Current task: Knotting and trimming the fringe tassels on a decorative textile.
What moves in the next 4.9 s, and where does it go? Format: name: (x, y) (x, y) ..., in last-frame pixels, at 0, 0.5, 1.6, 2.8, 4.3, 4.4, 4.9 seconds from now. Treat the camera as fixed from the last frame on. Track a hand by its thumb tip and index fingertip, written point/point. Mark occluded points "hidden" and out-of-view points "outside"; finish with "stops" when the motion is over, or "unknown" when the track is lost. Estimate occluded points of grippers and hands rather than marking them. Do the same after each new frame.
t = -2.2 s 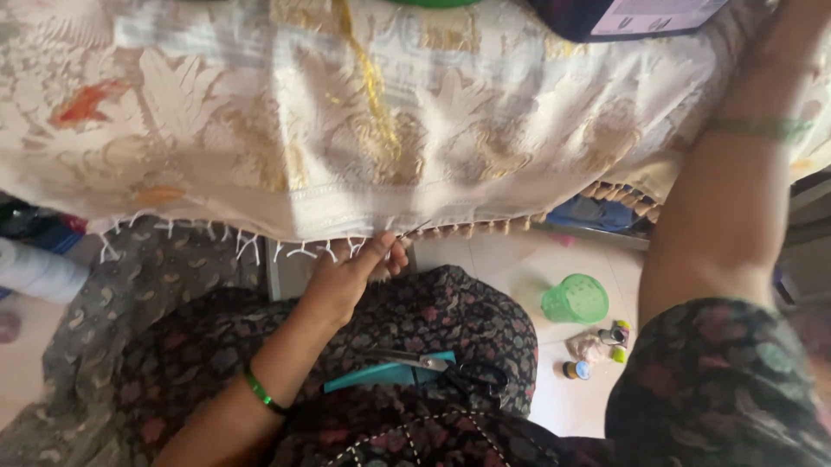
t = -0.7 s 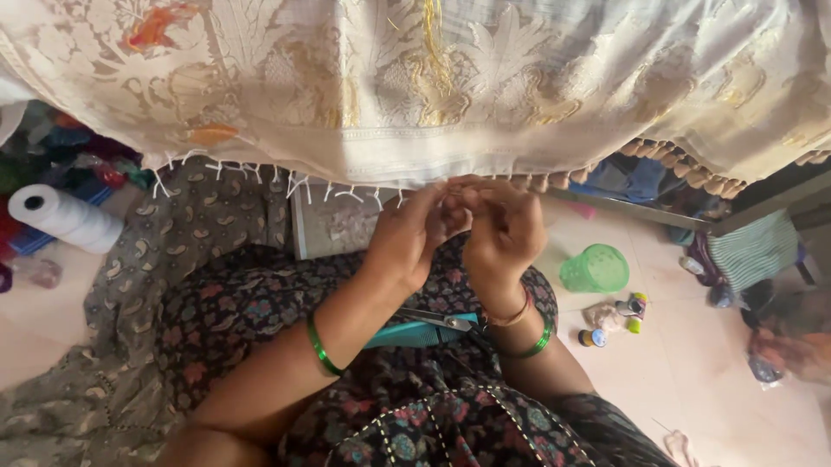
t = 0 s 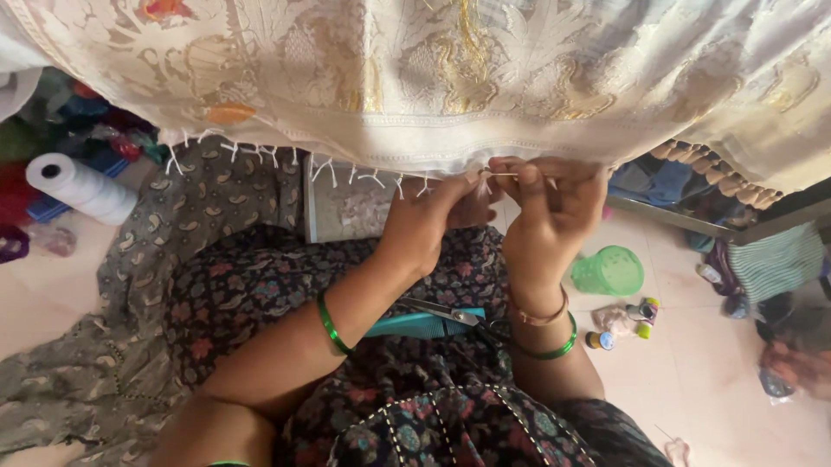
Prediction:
teal plastic comb: (418, 324) (418, 324) (418, 324) (418, 324) (545, 212) (499, 243) (523, 236)
cream and gold fringed textile: (435, 80) (433, 87) (424, 95) (449, 86) (442, 136) (444, 129) (449, 109)
thin metal hook needle: (504, 174) (521, 178) (429, 230) hidden hidden hidden hidden
left hand: (468, 175)/(478, 179) (454, 185)/(475, 187) (436, 202)/(447, 206) (452, 214)/(446, 201) (447, 190)/(451, 203) (447, 186)/(449, 201) (456, 191)/(463, 200)
right hand: (531, 169)/(551, 162) (548, 175)/(558, 171) (446, 265)/(458, 236) (474, 197)/(460, 199) (538, 239)/(543, 227) (523, 250)/(521, 235) (500, 239)/(481, 224)

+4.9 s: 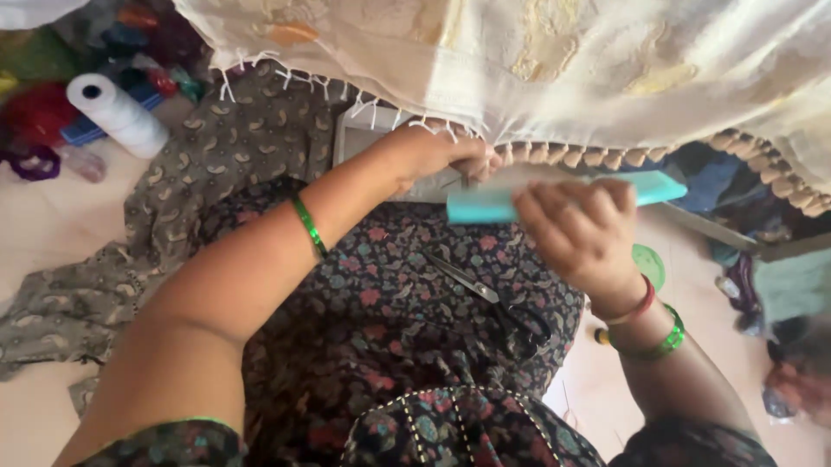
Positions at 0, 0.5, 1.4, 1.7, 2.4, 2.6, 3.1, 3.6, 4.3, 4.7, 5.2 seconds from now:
teal plastic comb: (558, 196) (559, 169) (407, 300) stops
cream and gold fringed textile: (493, 65) (497, 66) (512, 43) (488, 39) (494, 43) (491, 35) (505, 40) (489, 33) (447, 15) outside (503, 1)
left hand: (489, 152)/(494, 164) (494, 149)/(491, 159) (487, 185)/(480, 178) (481, 156)/(488, 162) (482, 162)/(486, 165) (473, 158)/(478, 160) (479, 159)/(474, 159) (471, 160)/(480, 167) (475, 161)/(484, 167) (475, 161)/(479, 161) (470, 150)/(477, 160)
right hand: (531, 202)/(514, 182) (532, 187)/(509, 168) (503, 158)/(488, 165) (481, 175)/(470, 166) (481, 172)/(474, 169) (484, 167)/(492, 162) (501, 162)/(481, 167) (479, 175)/(463, 186) outside (529, 98)/(525, 107) (592, 201)/(588, 200)

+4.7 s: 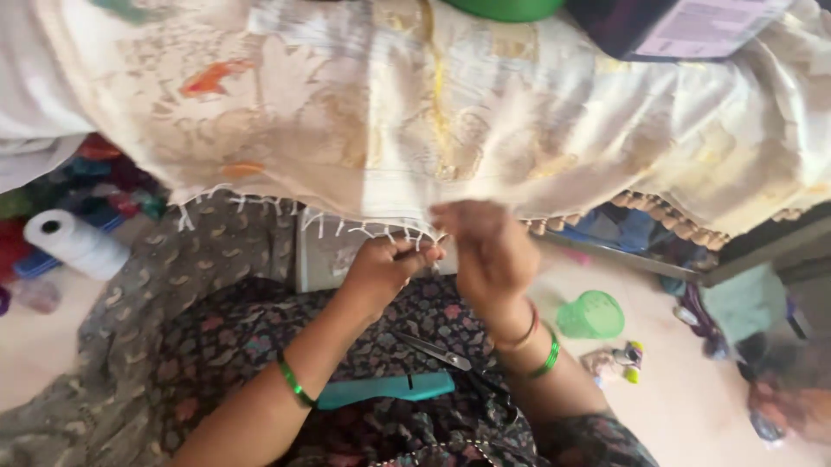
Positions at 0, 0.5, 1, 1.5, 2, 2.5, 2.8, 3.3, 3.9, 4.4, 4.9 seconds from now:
cream and gold fringed textile: (422, 117) (433, 122) (436, 125) (420, 167) (429, 150) (432, 149) (436, 143) (437, 138) (440, 144) (441, 150) (433, 151)
left hand: (434, 255)/(438, 253) (427, 246)/(436, 252) (431, 248)/(439, 252) (438, 253)/(447, 258) (430, 255)/(439, 260) (428, 254)/(435, 259) (421, 251)/(425, 255) (416, 242)/(424, 244) (407, 226)/(403, 222) (412, 243)/(414, 238) (407, 242)/(410, 238)
right hand: (468, 214)/(465, 226) (544, 278)/(541, 278) (660, 259)/(662, 253) (435, 299)/(457, 278) (431, 311)/(450, 293) (425, 303)/(435, 281) (442, 292)/(441, 287) (432, 231)/(423, 226) (406, 200)/(405, 193) (432, 246)/(430, 230) (439, 261)/(435, 251)

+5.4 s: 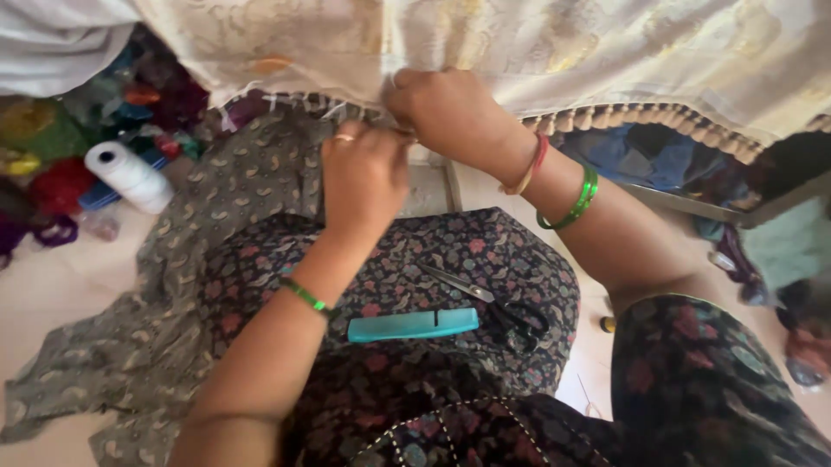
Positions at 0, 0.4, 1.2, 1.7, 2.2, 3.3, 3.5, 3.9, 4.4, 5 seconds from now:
cream and gold fringed textile: (441, 49) (429, 58) (426, 53) (438, 63) (426, 69) (428, 71) (428, 68) (426, 64) (418, 71) (429, 73)
left hand: (406, 151)/(406, 145) (422, 163)/(426, 161) (405, 167)/(404, 158) (429, 169)/(426, 168) (395, 139)/(392, 149) (431, 177)/(428, 172) (431, 178)/(428, 168) (428, 172)/(425, 168) (425, 176)/(420, 169) (433, 204)/(435, 191)
right hand: (406, 117)/(405, 109) (434, 168)/(434, 150) (406, 138)/(403, 135) (440, 159)/(438, 161) (430, 160)/(428, 169) (437, 162)/(450, 162) (440, 178)/(440, 168) (443, 160)/(435, 147) (438, 170)/(434, 160) (449, 166)/(456, 162)

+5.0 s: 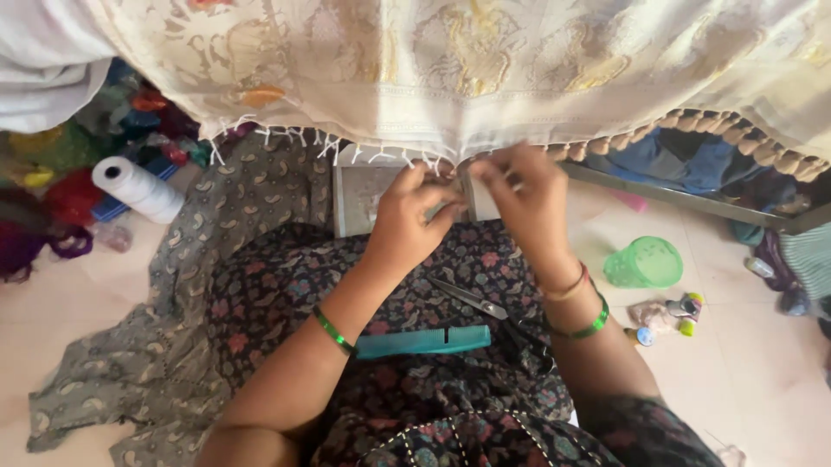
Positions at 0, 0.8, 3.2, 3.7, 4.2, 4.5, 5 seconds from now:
cream and gold fringed textile: (454, 75) (467, 66) (444, 32) (448, 30) (438, 38) (442, 55) (430, 61)
left hand: (457, 210)/(459, 197) (442, 180)/(440, 173) (456, 187)/(455, 178) (460, 189)/(458, 179) (457, 185)/(455, 177) (451, 179)/(450, 178) (438, 176)/(435, 176)
right hand: (474, 171)/(482, 167) (475, 188)/(468, 183) unknown

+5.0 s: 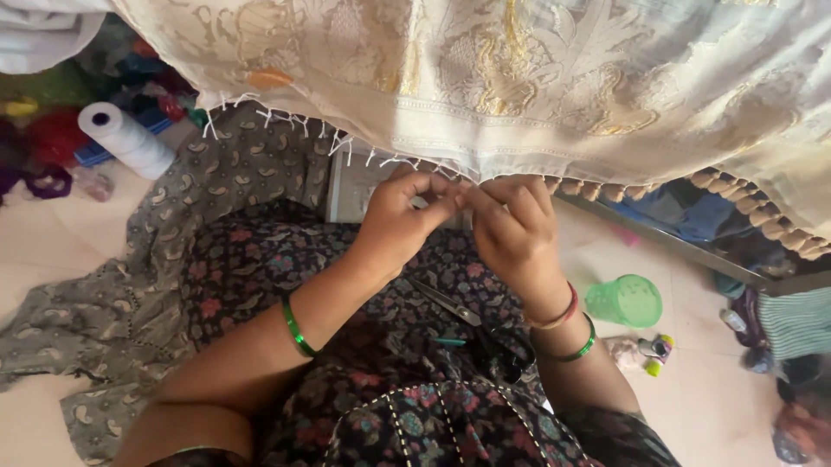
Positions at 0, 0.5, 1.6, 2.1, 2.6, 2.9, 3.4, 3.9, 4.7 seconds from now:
black-handled scissors: (469, 317) (469, 317) (469, 317) (469, 317) (469, 317) (469, 317) (482, 321) (535, 356) (509, 269)
cream and gold fringed textile: (474, 84) (479, 96) (487, 100) (492, 100) (514, 54) (513, 66) (491, 91) (497, 93) (490, 97)
left hand: (460, 200)/(456, 199) (479, 211)/(472, 213) (483, 218)/(478, 212) (464, 188)/(466, 189) (466, 208)/(465, 203) (464, 207)/(465, 204) (457, 200)/(456, 203) (464, 194)/(458, 195) (430, 183)/(424, 185)
right hand: (479, 200)/(469, 188) (497, 203)/(502, 192) (498, 222)/(501, 213) (510, 216)/(519, 218) (479, 218)/(480, 218) (485, 236)/(479, 227) (491, 330)/(494, 322) (559, 399)/(560, 383) (524, 327)/(525, 326)

